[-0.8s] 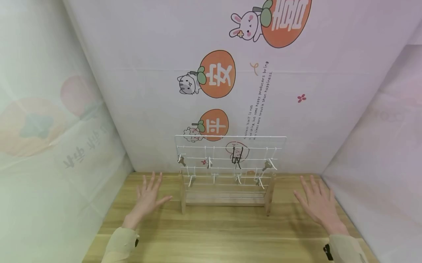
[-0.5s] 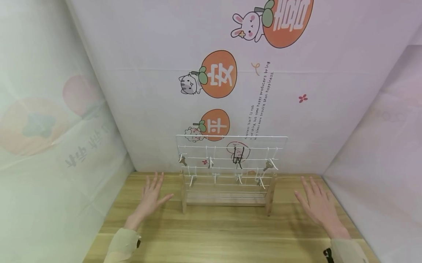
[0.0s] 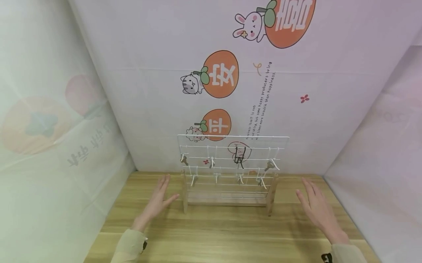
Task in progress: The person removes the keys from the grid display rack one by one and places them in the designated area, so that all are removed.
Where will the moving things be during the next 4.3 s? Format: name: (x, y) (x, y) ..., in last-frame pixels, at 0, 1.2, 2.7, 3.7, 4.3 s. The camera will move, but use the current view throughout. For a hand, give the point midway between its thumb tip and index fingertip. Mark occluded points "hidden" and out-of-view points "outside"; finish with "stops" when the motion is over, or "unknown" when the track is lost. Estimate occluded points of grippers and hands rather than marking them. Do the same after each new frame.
left hand: (177, 185) (186, 184) (189, 185) stops
right hand: (305, 184) (286, 183) (250, 183) (225, 183) (214, 178)

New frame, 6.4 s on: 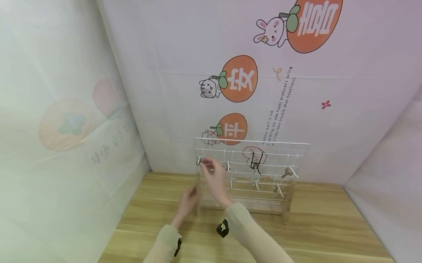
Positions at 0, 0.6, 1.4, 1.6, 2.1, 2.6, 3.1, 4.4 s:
silver key: (199, 162) (199, 164) (199, 166) (198, 167) (197, 167) (198, 172) (198, 174) (210, 199)
right hand: (205, 162) (204, 162) (203, 163) (204, 164) (203, 165) (204, 166) (205, 168) (218, 195)

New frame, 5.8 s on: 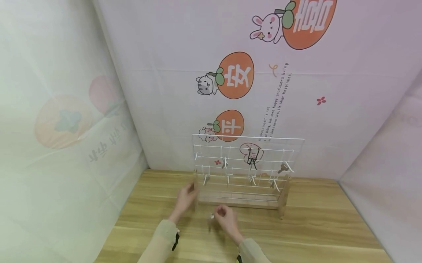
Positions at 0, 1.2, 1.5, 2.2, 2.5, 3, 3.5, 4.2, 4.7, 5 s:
right hand: (218, 213) (216, 219) (216, 219) (215, 219) (216, 219) (216, 220) (218, 218) (217, 210) (221, 198) (224, 189)

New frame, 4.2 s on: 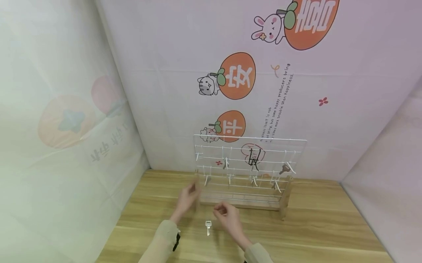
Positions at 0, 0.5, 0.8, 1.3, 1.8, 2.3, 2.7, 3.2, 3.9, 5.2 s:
right hand: (218, 210) (222, 199) (225, 189) (232, 175) (233, 168) (233, 164) (232, 163) (233, 163) (231, 161) (232, 165)

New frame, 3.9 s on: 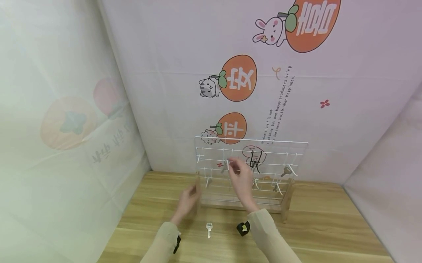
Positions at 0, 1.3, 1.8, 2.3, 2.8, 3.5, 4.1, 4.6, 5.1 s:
silver key: (224, 168) (225, 170) (225, 175) (226, 182) (224, 195) (223, 213) (221, 220) (220, 225) (219, 227)
right hand: (232, 163) (233, 167) (233, 170) (233, 176) (231, 190) (229, 207) (228, 214) (226, 218) (225, 220)

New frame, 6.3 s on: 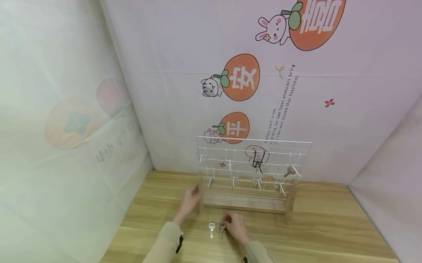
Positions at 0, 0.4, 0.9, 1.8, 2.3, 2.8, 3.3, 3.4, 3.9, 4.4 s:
right hand: (227, 222) (227, 222) (226, 222) (228, 224) (230, 221) (235, 214) (241, 204) (243, 201) (258, 184) (264, 171)

